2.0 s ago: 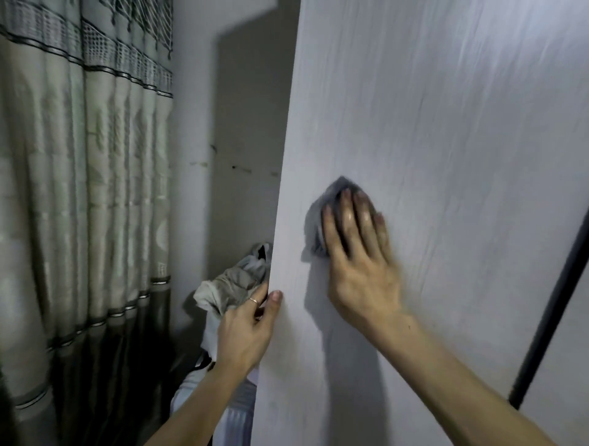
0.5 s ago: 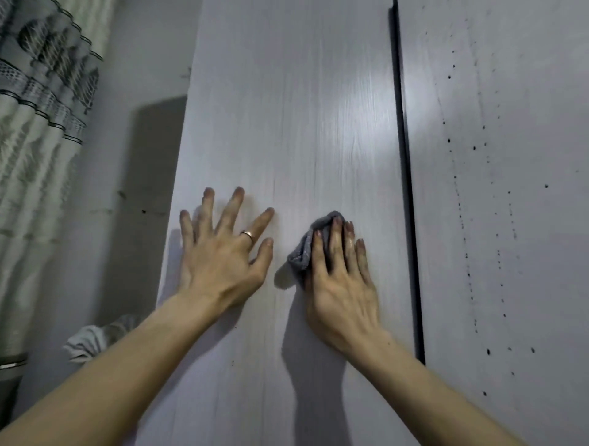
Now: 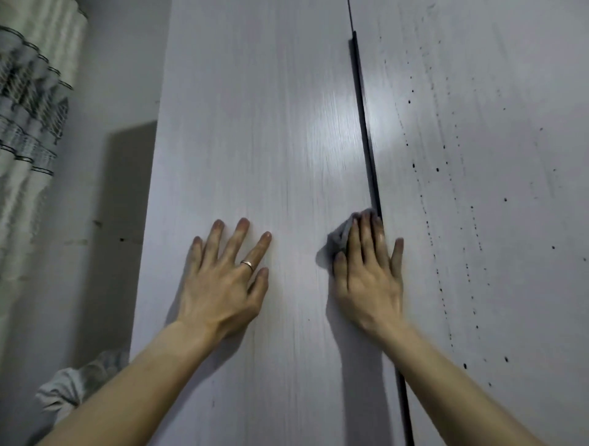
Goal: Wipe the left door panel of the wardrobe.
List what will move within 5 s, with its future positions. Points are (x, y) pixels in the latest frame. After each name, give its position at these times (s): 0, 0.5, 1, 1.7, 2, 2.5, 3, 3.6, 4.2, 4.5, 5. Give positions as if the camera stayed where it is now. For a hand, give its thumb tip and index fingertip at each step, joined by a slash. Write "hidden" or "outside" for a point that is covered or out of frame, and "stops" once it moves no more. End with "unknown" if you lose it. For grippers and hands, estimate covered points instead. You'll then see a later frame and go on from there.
grey cleaning cloth: (350, 235) (319, 236) (239, 289) (190, 272) (146, 301) (298, 269) (353, 266) (353, 269) (338, 310) outside outside
left hand: (267, 268)/(265, 229) (263, 268)/(265, 226) (157, 327)/(133, 303) (139, 396)/(131, 354) (140, 398)/(132, 366) (189, 410)/(197, 339) (236, 401)/(223, 344) (241, 401)/(222, 344) outside/(153, 397) outside outside
right hand: (344, 253)/(361, 220) (313, 256)/(327, 219) (230, 323)/(235, 277) (184, 300)/(180, 259) (138, 332)/(133, 287) (281, 294)/(311, 261) (342, 281)/(370, 253) (344, 287)/(367, 254) (316, 332)/(341, 294) outside outside

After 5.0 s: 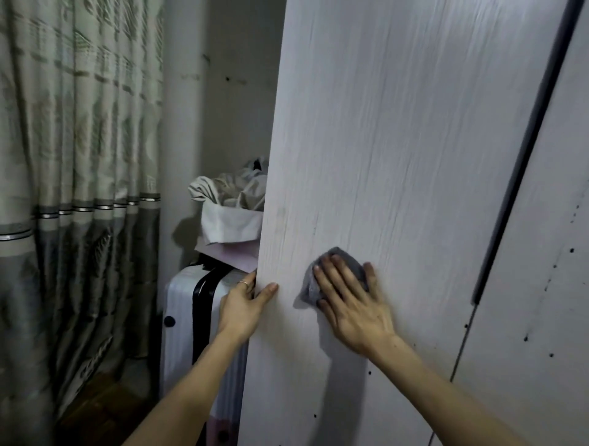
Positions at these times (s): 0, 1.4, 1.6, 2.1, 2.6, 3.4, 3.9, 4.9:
grey cleaning cloth: (333, 274) (289, 253) (305, 173) (381, 152) (366, 186) (337, 199) (339, 235) (283, 201)
left hand: (276, 286)/(267, 272) (266, 299)/(261, 271) (265, 298)/(258, 272) (266, 298)/(259, 273) (299, 275)/(285, 226) (301, 274)/(254, 240) (295, 280)/(256, 244) (253, 318)/(251, 296)
right hand: (326, 298)/(324, 265) (288, 274)/(275, 242) (297, 194)/(297, 157) (367, 173)/(385, 134) (353, 205)/(368, 169) (325, 220)/(338, 186) (327, 253)/(342, 219) (276, 225)/(272, 189)

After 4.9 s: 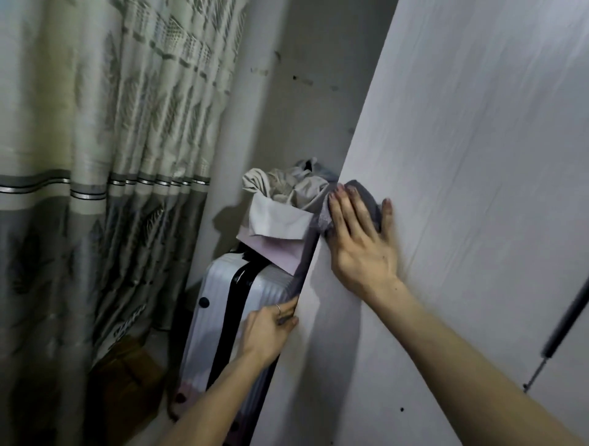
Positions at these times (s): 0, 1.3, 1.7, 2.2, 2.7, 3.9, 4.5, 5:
grey cleaning cloth: (349, 207) (454, 396) (491, 365) (499, 362) (471, 347) (438, 353) outside outside
left hand: (294, 319)/(295, 296) (381, 334)/(371, 283) (381, 337)/(372, 280) (382, 335)/(372, 281) (364, 339)/(351, 294) (292, 398)/(275, 357) (285, 400)/(268, 371) (299, 411)/(269, 387)
right hand: (337, 230)/(341, 194) (429, 398)/(462, 376) (464, 367)/(517, 357) (471, 361)/(525, 351) (444, 349)/(485, 332) (416, 361)/(444, 340) outside outside

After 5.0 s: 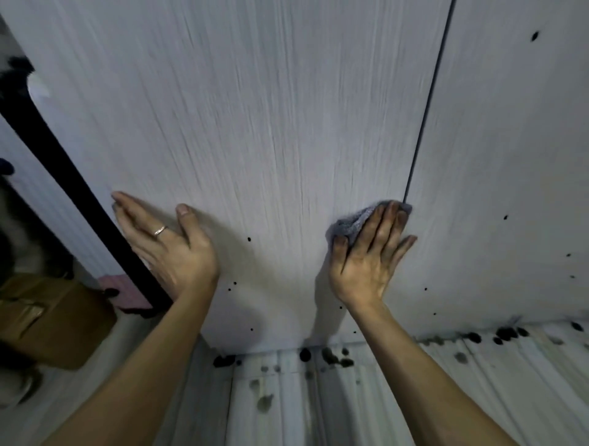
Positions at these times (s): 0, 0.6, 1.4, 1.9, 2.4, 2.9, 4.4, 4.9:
grey cleaning cloth: (366, 223) (294, 170) (240, 231) (254, 252) (357, 214) (346, 242) hidden hidden
left hand: (177, 206)/(115, 200) (182, 255)/(134, 237) (168, 313)/(172, 284) (179, 319)/(174, 286) (218, 312)/(172, 291) (219, 317)/(171, 294) unknown
right hand: (345, 231)/(386, 204) (272, 205)/(282, 157) (258, 253)/(222, 233) (264, 269)/(241, 246) (339, 228)/(373, 202) (319, 250)/(362, 235) unknown

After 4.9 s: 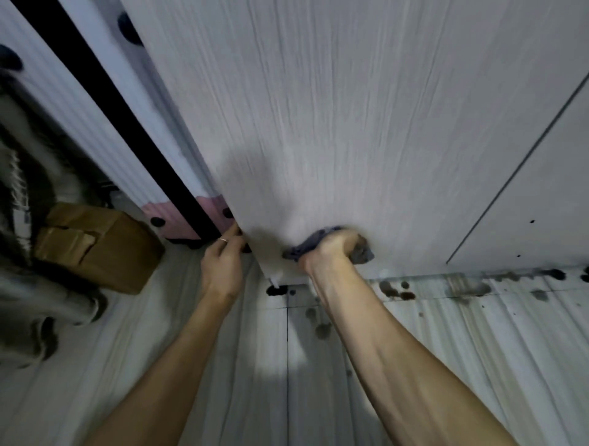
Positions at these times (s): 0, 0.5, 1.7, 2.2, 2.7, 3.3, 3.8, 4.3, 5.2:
grey cleaning cloth: hidden (297, 250) (401, 229) (467, 165) (472, 203) (406, 263) (295, 202) (309, 254) hidden
left hand: (244, 238)/(253, 223) (232, 214)/(246, 221) (239, 223)/(243, 221) (239, 230)/(248, 227) (237, 225)/(256, 227) (238, 225)/(247, 229) (230, 267)/(233, 264) (247, 343)/(241, 329) unknown

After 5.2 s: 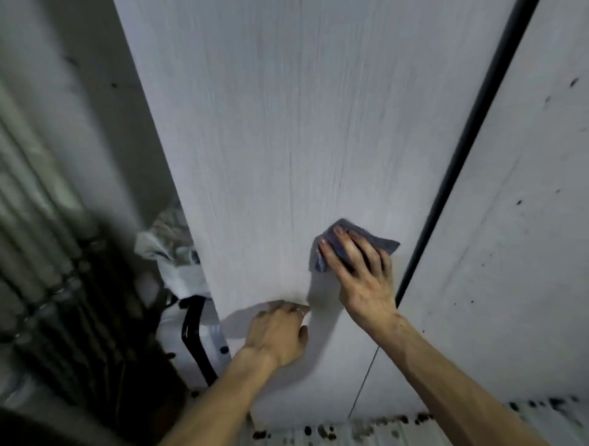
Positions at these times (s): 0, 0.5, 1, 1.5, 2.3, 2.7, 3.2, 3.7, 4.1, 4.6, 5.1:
grey cleaning cloth: (352, 245) outside hidden hidden hidden hidden hidden hidden hidden hidden hidden
left hand: (305, 323)/(310, 299) outside unknown
right hand: (354, 262)/(329, 236) outside unknown

